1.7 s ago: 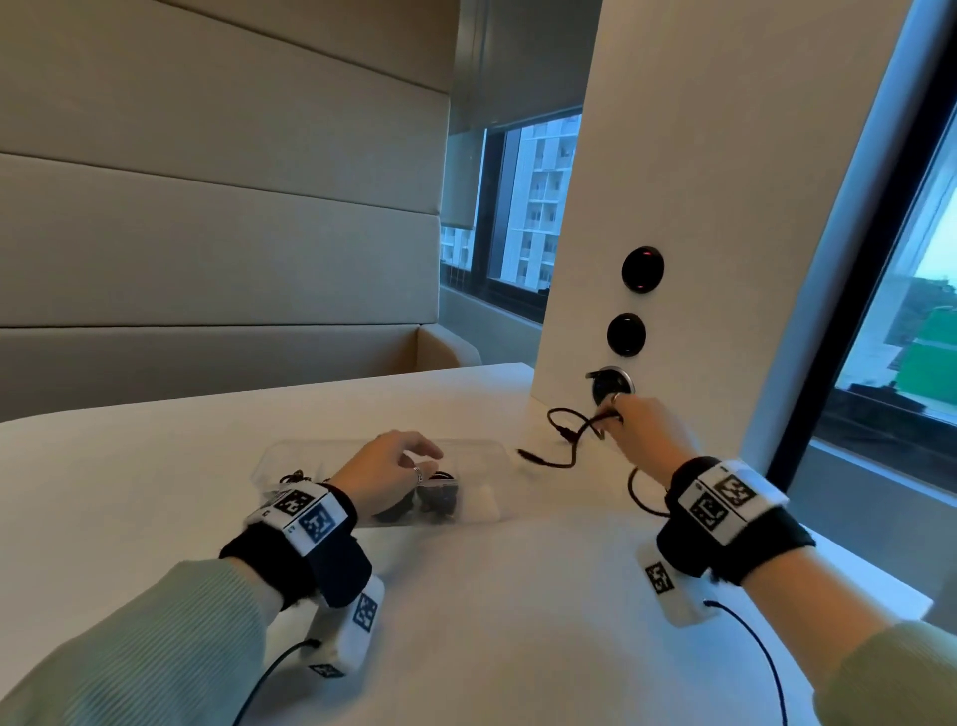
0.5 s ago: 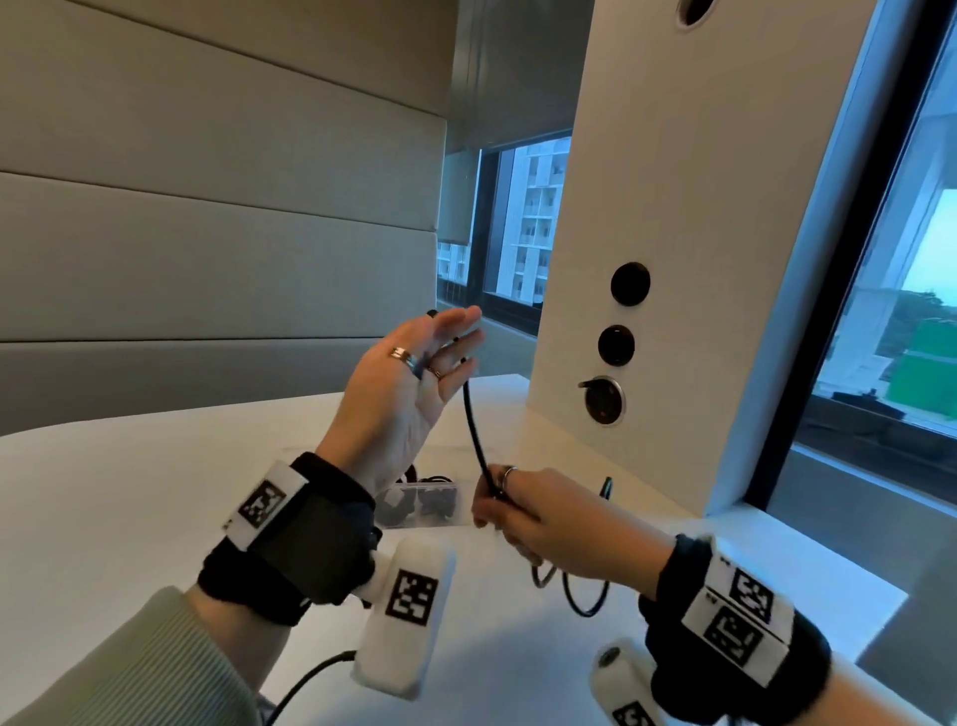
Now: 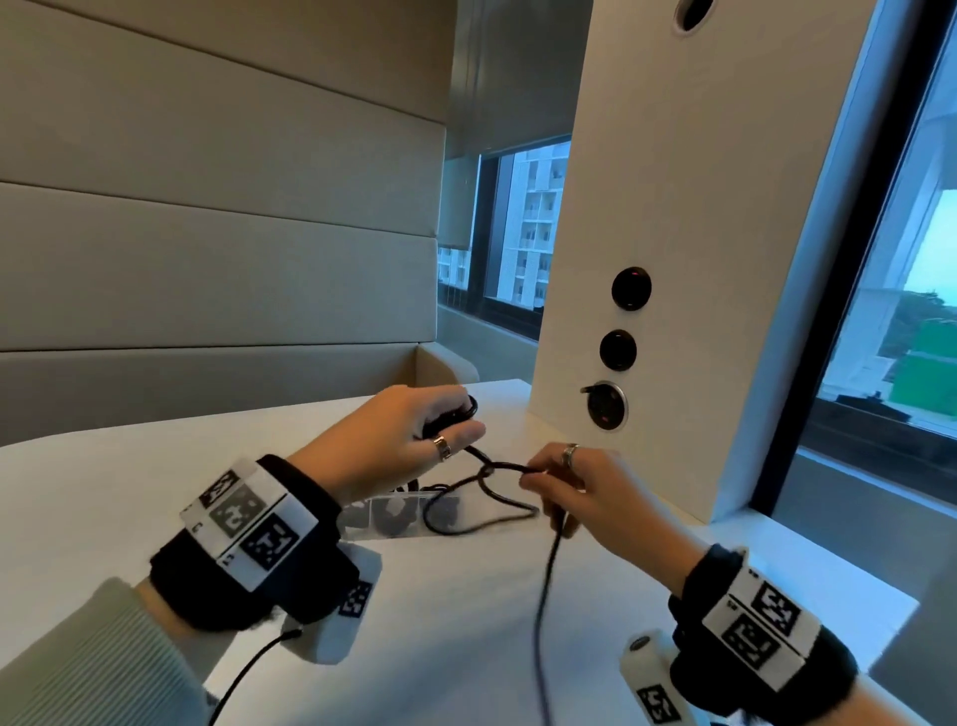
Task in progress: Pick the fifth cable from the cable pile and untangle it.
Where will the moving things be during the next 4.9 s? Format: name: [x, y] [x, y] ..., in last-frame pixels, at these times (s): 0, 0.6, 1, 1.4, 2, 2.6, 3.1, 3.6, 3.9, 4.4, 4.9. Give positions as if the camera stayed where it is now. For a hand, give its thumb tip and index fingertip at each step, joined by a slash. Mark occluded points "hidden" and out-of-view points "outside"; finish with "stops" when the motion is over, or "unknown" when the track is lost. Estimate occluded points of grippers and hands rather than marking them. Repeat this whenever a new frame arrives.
black cable: [486, 482] [557, 400] [436, 491] [472, 420] [483, 459] [507, 494] [484, 408] [530, 410] [472, 384] [460, 416] [479, 462]
left hand: [487, 426]/[464, 440] [362, 380]/[332, 402] [461, 368]/[453, 399] [474, 387]/[495, 425] [477, 381]/[475, 387] [472, 443]/[455, 457] [445, 391]/[454, 414] [448, 425]/[447, 440] [370, 384]/[364, 389] [407, 395]/[399, 401] [423, 478]/[452, 462]
right hand: [523, 475]/[523, 484] [709, 423]/[687, 428] [512, 434]/[508, 392] [478, 388]/[472, 423] [468, 470]/[464, 494] [482, 514]/[476, 482] [456, 492]/[463, 445] [604, 350]/[591, 377] [620, 384]/[628, 439] [489, 450]/[498, 494] [574, 386]/[549, 372]

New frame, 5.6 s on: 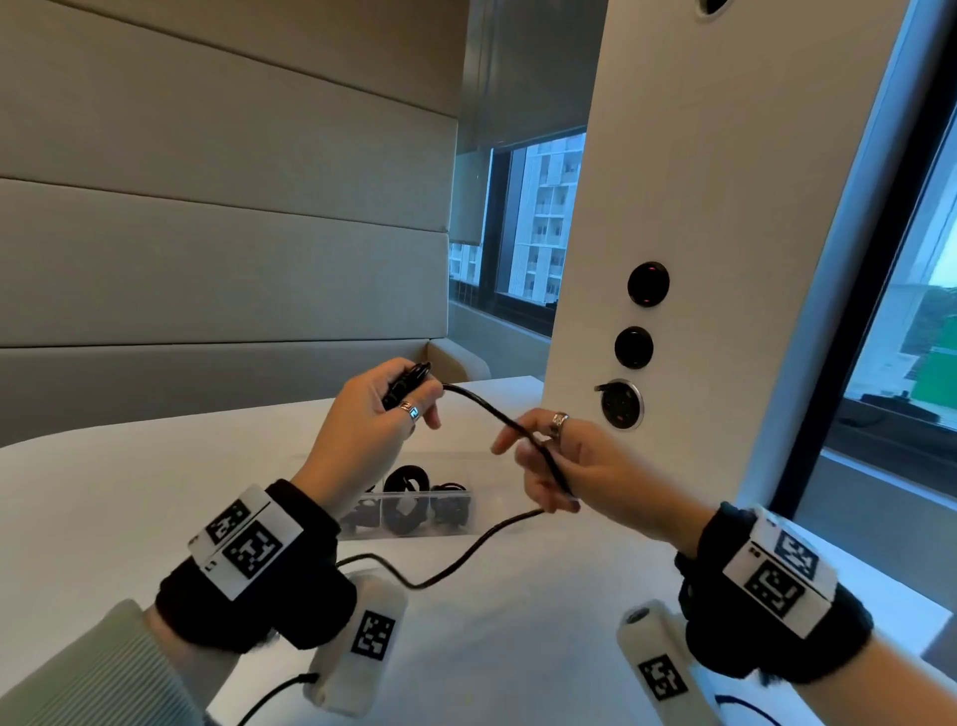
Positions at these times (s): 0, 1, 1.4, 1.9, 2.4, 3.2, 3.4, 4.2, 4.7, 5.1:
black cable: [486, 412] [443, 399] [470, 453] [480, 428] [477, 452] [458, 482] [486, 477] [467, 450] [469, 482] [463, 501]
left hand: [436, 382]/[439, 403] [446, 371]/[477, 357] [480, 443]/[460, 466] [476, 416]/[518, 417] [473, 458]/[466, 490] [474, 438]/[465, 498] [481, 440]/[485, 482] [461, 434]/[468, 441] [459, 442]/[472, 438] [461, 461]/[472, 447]
right hand: [507, 436]/[493, 453] [440, 498]/[427, 536] [506, 462]/[503, 477] [486, 488]/[477, 477] [537, 422]/[535, 448] [503, 439]/[501, 447] [503, 426]/[499, 452] [489, 446]/[479, 468] [494, 462]/[495, 492] [510, 441]/[499, 462]

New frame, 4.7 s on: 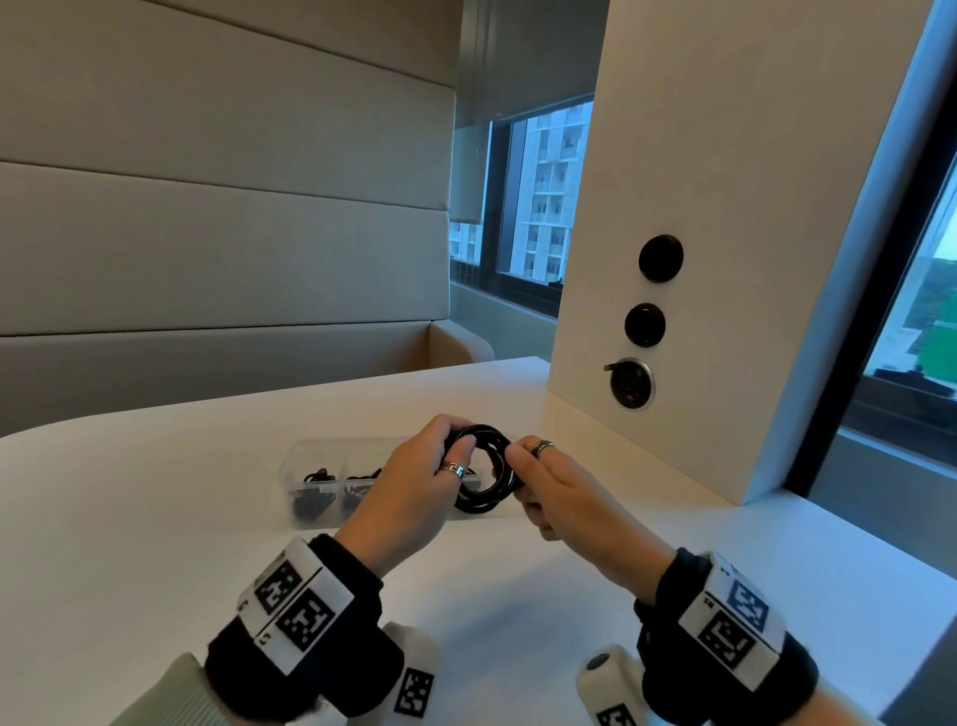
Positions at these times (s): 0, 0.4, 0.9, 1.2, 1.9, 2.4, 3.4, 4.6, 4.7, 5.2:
black cable: [481, 467] [476, 487] [475, 476] [483, 478] [473, 462] [465, 445] [495, 461] [467, 465] stops
left hand: [470, 426]/[484, 422] [472, 445]/[483, 431] [464, 437]/[486, 439] [478, 442]/[492, 450] [457, 423]/[486, 418] [450, 401]/[492, 414] [488, 438]/[498, 452] [468, 436]/[484, 452] [470, 424]/[476, 447] [478, 472]/[482, 454]
right hand: [508, 446]/[510, 477] [525, 424]/[515, 446] [479, 450]/[486, 446] [482, 458]/[493, 430] [473, 463]/[466, 446] [515, 417]/[517, 479] [545, 422]/[555, 430] [539, 444]/[490, 425] [532, 453]/[493, 438] [509, 445]/[487, 416]

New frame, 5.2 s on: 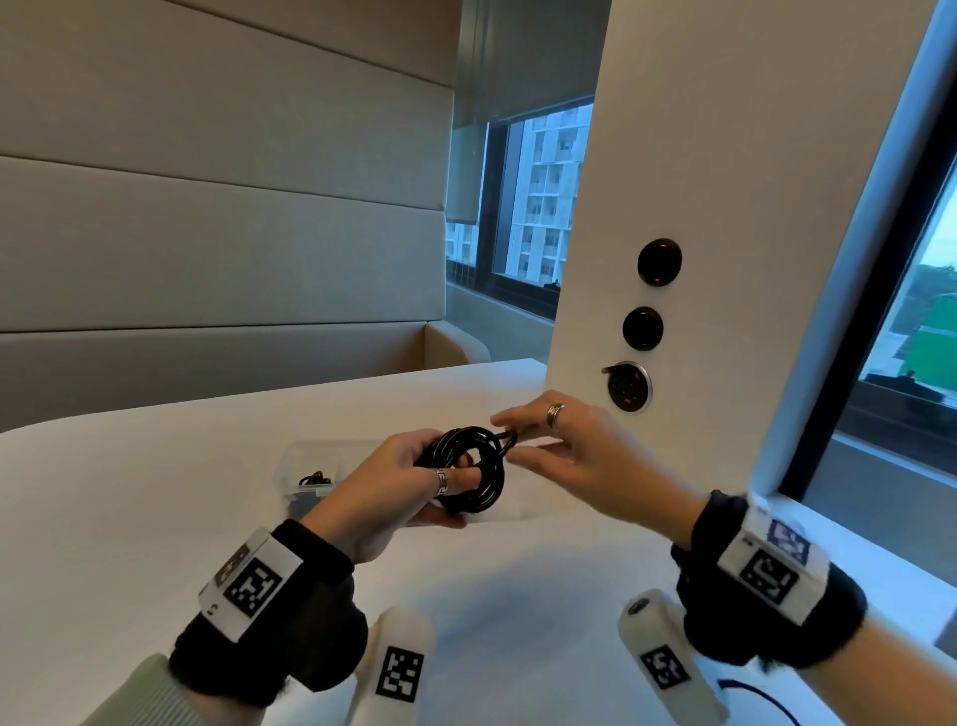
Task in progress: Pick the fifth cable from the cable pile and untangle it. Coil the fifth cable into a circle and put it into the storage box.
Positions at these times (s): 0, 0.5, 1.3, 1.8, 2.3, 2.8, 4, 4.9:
black cable: [465, 467] [472, 470] [471, 458] [475, 473] [485, 489] [520, 463] [473, 436] [477, 459]
left hand: [479, 476]/[483, 458] [480, 475]/[490, 453] [483, 463]/[473, 451] [499, 460]/[477, 465] [491, 506]/[486, 486] [472, 447]/[484, 441] [448, 374]/[494, 421] [519, 426]/[525, 411]
right hand: [510, 449]/[488, 419] [500, 466]/[481, 440] [477, 444]/[474, 412] [504, 450]/[467, 439] [492, 482]/[490, 461] [548, 453]/[532, 446] [508, 460]/[489, 433] [509, 482]/[487, 474]

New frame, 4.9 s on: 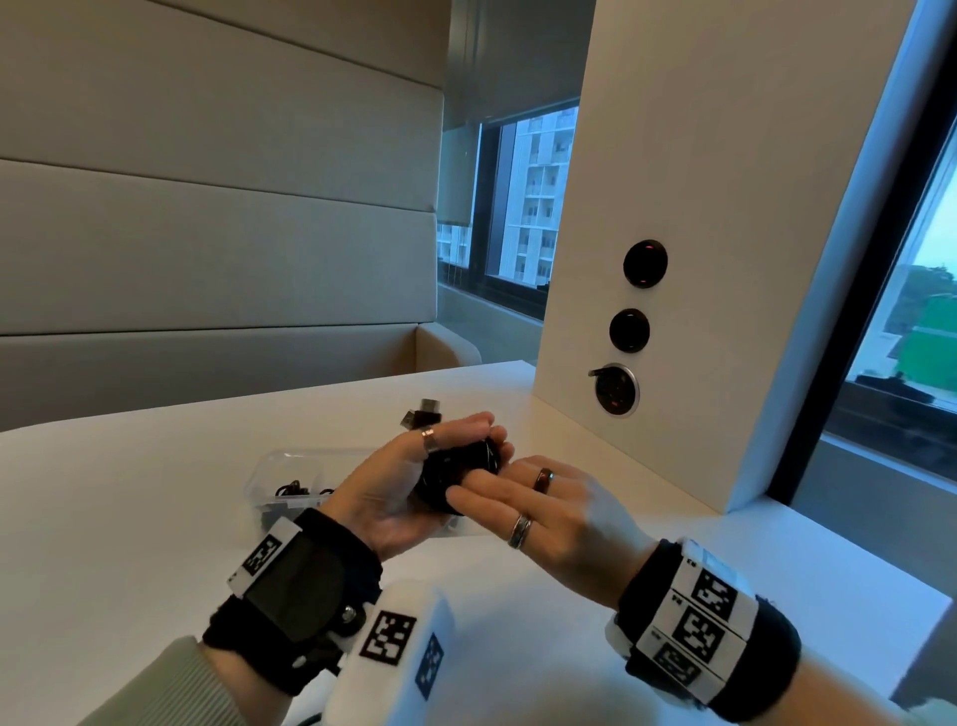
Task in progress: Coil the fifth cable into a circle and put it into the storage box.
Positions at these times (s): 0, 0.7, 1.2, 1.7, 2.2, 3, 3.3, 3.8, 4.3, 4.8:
black cable: [449, 467] [435, 473] [456, 480] [471, 478] [457, 508] [456, 513] [454, 521] [460, 538] [458, 532] [470, 483]
left hand: [491, 433]/[499, 417] [482, 413]/[465, 427] [496, 494]/[485, 437] [507, 496]/[506, 438] [451, 415]/[509, 467] [480, 459]/[511, 464] [463, 434]/[497, 487] [480, 437]/[509, 499] [475, 431]/[492, 501] [447, 393]/[522, 448]
right hand: [481, 491]/[460, 483] [523, 424]/[513, 444] [448, 462]/[443, 453] [467, 451]/[456, 445] [460, 461]/[442, 456] [468, 476]/[469, 469] [457, 498]/[471, 484] [461, 518]/[465, 495] [457, 516]/[472, 485] [483, 448]/[470, 442]

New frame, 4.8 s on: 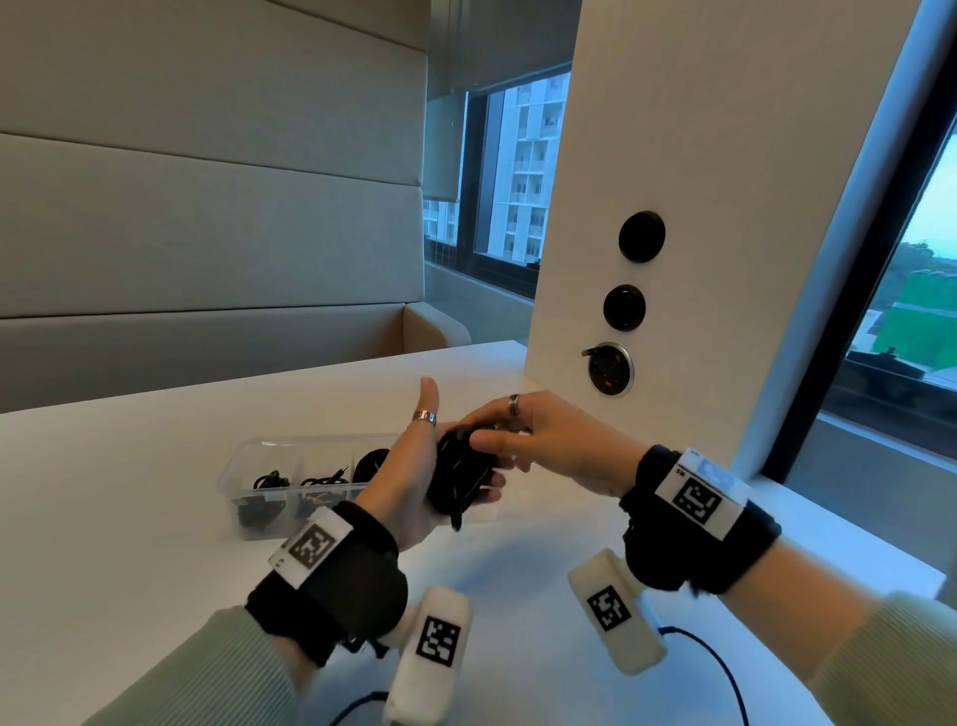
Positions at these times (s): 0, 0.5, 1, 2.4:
black cable: [459, 472] [479, 452] [476, 483] [509, 478]
clear plastic storage box: [357, 485] [357, 485] [357, 485] [414, 486]
left hand: [433, 376]/[514, 434] [457, 474]/[464, 475] [453, 478]/[456, 481] [325, 452]/[311, 425]
right hand: [473, 434]/[458, 428] [476, 427]/[477, 424] [465, 447]/[466, 447] [534, 482]/[522, 454]

